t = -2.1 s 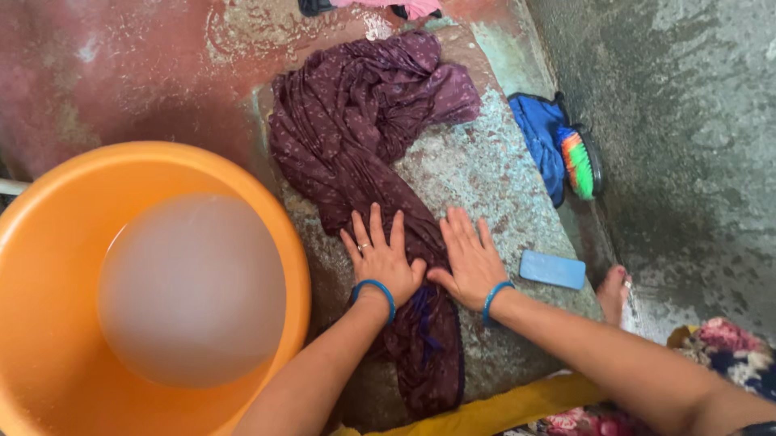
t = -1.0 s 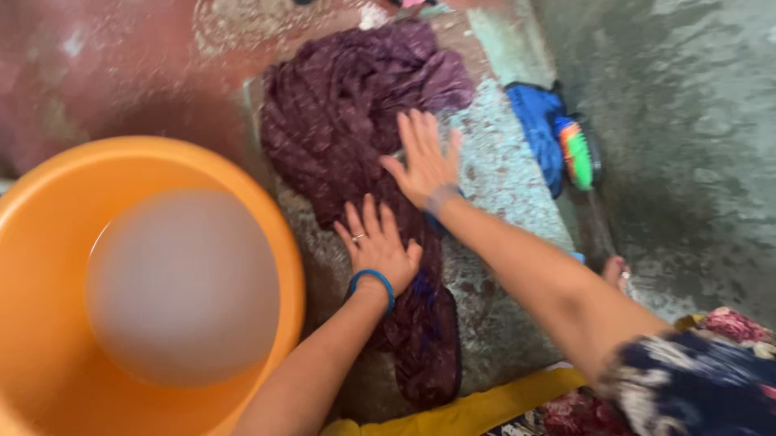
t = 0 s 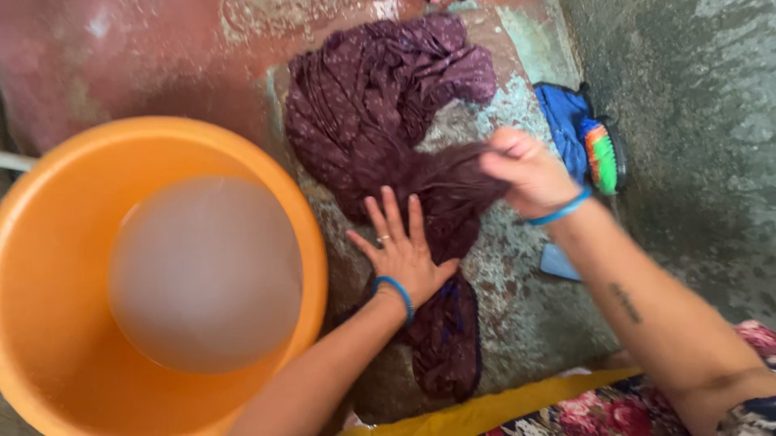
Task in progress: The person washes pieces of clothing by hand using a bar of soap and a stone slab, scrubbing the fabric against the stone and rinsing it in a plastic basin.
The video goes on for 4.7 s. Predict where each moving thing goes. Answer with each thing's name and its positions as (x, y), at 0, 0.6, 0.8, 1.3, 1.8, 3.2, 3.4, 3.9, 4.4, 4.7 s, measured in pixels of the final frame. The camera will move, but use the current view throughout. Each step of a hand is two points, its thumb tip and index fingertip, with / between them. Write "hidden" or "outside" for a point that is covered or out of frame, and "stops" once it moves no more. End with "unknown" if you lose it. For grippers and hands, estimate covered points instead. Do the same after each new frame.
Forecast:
maroon patterned garment: (394, 163) (386, 166) (386, 160) (394, 165) (403, 179) (412, 189) (422, 239) (420, 233) (425, 230) (426, 228)
blue soap bar: (559, 262) (559, 262) (559, 262) (552, 266) (549, 268) (504, 160) (410, 206) (385, 169) (423, 173) (394, 185)
left hand: (456, 263)/(407, 195) (440, 264)/(419, 203) (440, 262)/(417, 201) (445, 254)/(417, 197) (204, 199)/(161, 210) (430, 240)/(414, 222) (454, 305)/(436, 283) (439, 295)/(423, 274) (453, 342)/(377, 265) (409, 306)/(423, 244)
right hand: (483, 167)/(491, 163) (440, 243)/(449, 193) (442, 172)/(454, 128) (438, 134)/(460, 102) (544, 293)/(521, 253) (465, 165)/(474, 145) (397, 218)/(398, 191) (392, 200)/(384, 184) (438, 186)/(405, 177) (411, 196)/(382, 184)

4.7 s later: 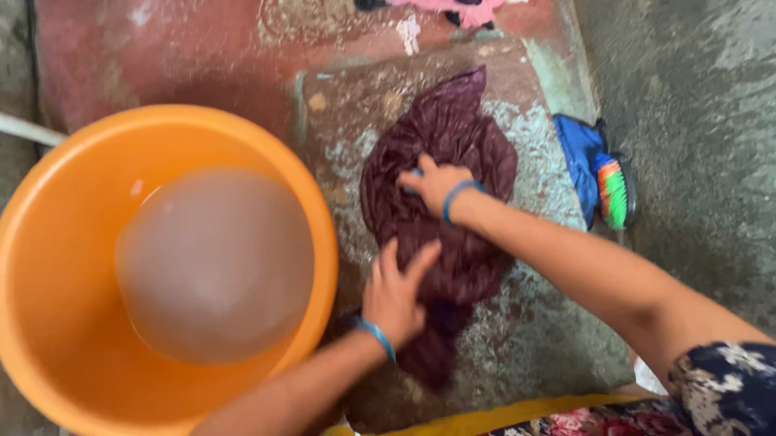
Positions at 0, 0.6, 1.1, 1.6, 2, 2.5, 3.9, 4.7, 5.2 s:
maroon patterned garment: (439, 230) (415, 139) (383, 157) (424, 126) (439, 109) (448, 128) (439, 159) (463, 158) (454, 168)
blue soap bar: (412, 182) (562, 105) (399, 119) (553, 147) stops
multicolored scrub brush: (614, 191) (614, 191) (614, 191) (621, 164) (614, 178) (455, 139) hidden (461, 238) (463, 242)
left hand: (414, 305)/(435, 245) (464, 314)/(472, 310) (423, 281)/(428, 250) (381, 146)/(371, 123) (458, 141)/(445, 143) (189, 190)/(167, 183) (457, 299)/(464, 284) (456, 342)/(449, 340) (441, 334)/(440, 332)
right hand: (427, 196)/(400, 181) (539, 105)/(553, 82) (383, 129)/(390, 123) (611, 168)/(626, 148) (603, 184)/(634, 162) (451, 185)/(437, 143) unknown

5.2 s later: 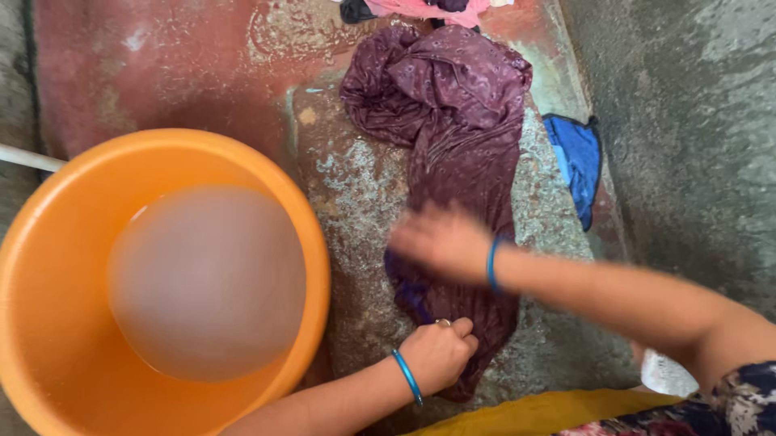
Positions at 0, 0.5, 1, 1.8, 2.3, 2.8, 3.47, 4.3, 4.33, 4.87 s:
maroon patterned garment: (461, 176) (465, 160) (446, 193) (461, 211) (455, 214) (452, 227) (467, 232) (462, 216) (465, 199) (458, 248)
multicolored scrub brush: (478, 263) (477, 266) (475, 270) (507, 104) hidden hidden (482, 157) (402, 221) (398, 224) (463, 159)
left hand: (460, 352)/(458, 350) (470, 350)/(466, 346) (240, 241)/(242, 239) (464, 194)/(453, 179) (488, 306)/(474, 300) (490, 314)/(474, 307) (476, 167)/(445, 139) (513, 294)/(496, 289) (513, 294)/(497, 289) (399, 398)/(427, 302)
right hand: (419, 245)/(395, 224) (452, 207)/(428, 188) (463, 283)/(425, 258) (498, 117)/(511, 86) (431, 137)/(409, 113) (420, 180)/(390, 164) (499, 173)/(480, 133) (413, 193)/(380, 176) (407, 209)/(371, 194) (430, 208)/(400, 215)

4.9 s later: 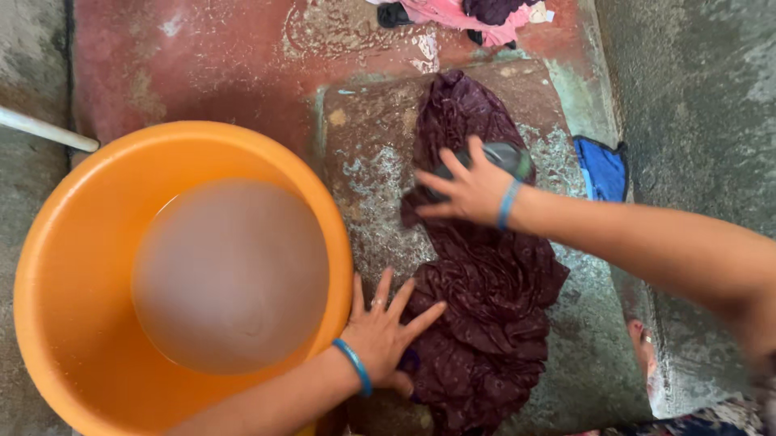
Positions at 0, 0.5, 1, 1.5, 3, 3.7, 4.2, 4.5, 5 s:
maroon patterned garment: (479, 254) (482, 243) (386, 85) (457, 142) (450, 193) (445, 226) (455, 229) (458, 232) (464, 239)
multicolored scrub brush: (491, 163) (493, 153) (566, 4) hidden hidden (481, 136) (493, 154) (528, 126) (523, 108)
left hand: (404, 400)/(441, 305) (430, 326)/(463, 299) (450, 281)/(474, 266) (236, 207)/(251, 220) (474, 380)/(496, 347) (294, 167)/(339, 190) (454, 106)/(429, 96) (490, 179)/(468, 160) (497, 342)/(486, 315)
right hand: (451, 210)/(419, 214) (479, 186)/(464, 184) (557, 17)/outside (449, 222)/(420, 179) (430, 246)/(401, 230) (429, 140)/(399, 111) (494, 180)/(471, 147) (514, 109)/(534, 64) (505, 113)/(486, 81)

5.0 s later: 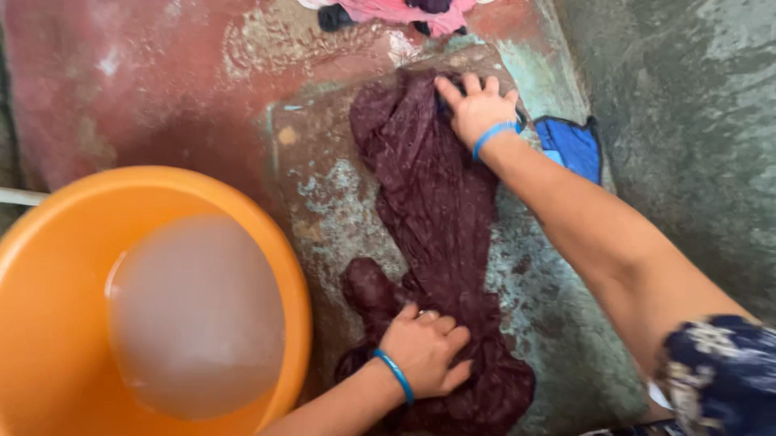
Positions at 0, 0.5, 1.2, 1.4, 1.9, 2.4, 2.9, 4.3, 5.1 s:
maroon patterned garment: (439, 248) (437, 246) (442, 271) (442, 262) (435, 276) (428, 268) (434, 265) (440, 272) (446, 279)
multicolored scrub brush: (473, 109) (457, 120) (406, 139) (390, 145) (398, 186) (405, 226) (411, 144) (414, 238) (607, 182)
left hand: (470, 362)/(457, 335) (482, 280)/(479, 250) (499, 312)/(493, 271) (501, 317)/(500, 284) (494, 324)/(498, 296) (487, 326)/(476, 314) (493, 322)/(479, 315) (498, 307)/(477, 309) (461, 270)/(451, 261)
right hand: (455, 117)/(431, 86) (444, 133)/(429, 88) (379, 224)/(342, 216) (373, 150)/(353, 123) (383, 217)/(358, 204) (443, 212)/(406, 195) (426, 164)/(403, 135) (449, 240)/(420, 228) (549, 165)/(558, 154)

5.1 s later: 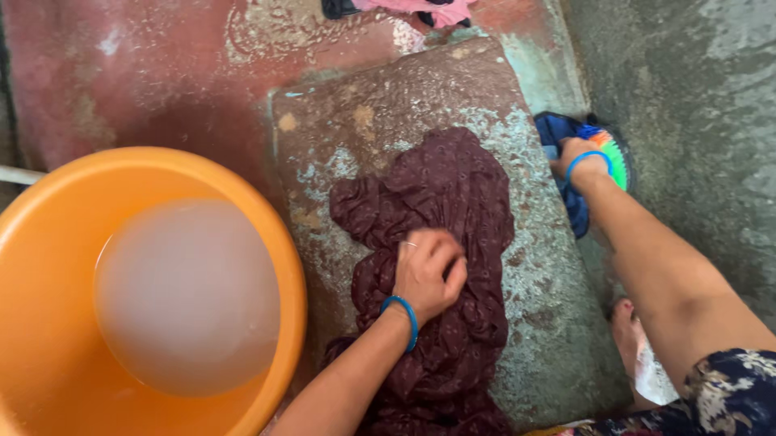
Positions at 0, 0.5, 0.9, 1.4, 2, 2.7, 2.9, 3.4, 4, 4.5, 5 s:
maroon patterned garment: (443, 266) (444, 274) (428, 286) (428, 286) (429, 256) (419, 275) (427, 267) (425, 265) (421, 264) (425, 272) (419, 266)
blue soap bar: (550, 153) (570, 119) (431, 165) (447, 150) (464, 134) (391, 246) (461, 134) (398, 157) (405, 140) (413, 155) (421, 173)
left hand: (459, 257)/(449, 248) (425, 192)/(405, 169) (196, 168)/(141, 184) (402, 194)/(397, 170) (479, 285)/(467, 252) (480, 312)/(469, 296) (480, 308)/(476, 283) (480, 305)/(477, 284) (472, 302)/(473, 280) (444, 269)/(404, 208) (425, 251)/(384, 205)
right hand: (552, 159)/(562, 149) (562, 140)/(560, 119) (422, 181)/(421, 157) (409, 192)/(404, 154) (458, 137)/(470, 114) (404, 232)/(394, 203) (440, 153)/(458, 111) (412, 174)/(410, 145) (412, 159)/(402, 130) (463, 153)/(453, 119) (409, 192)/(426, 139)

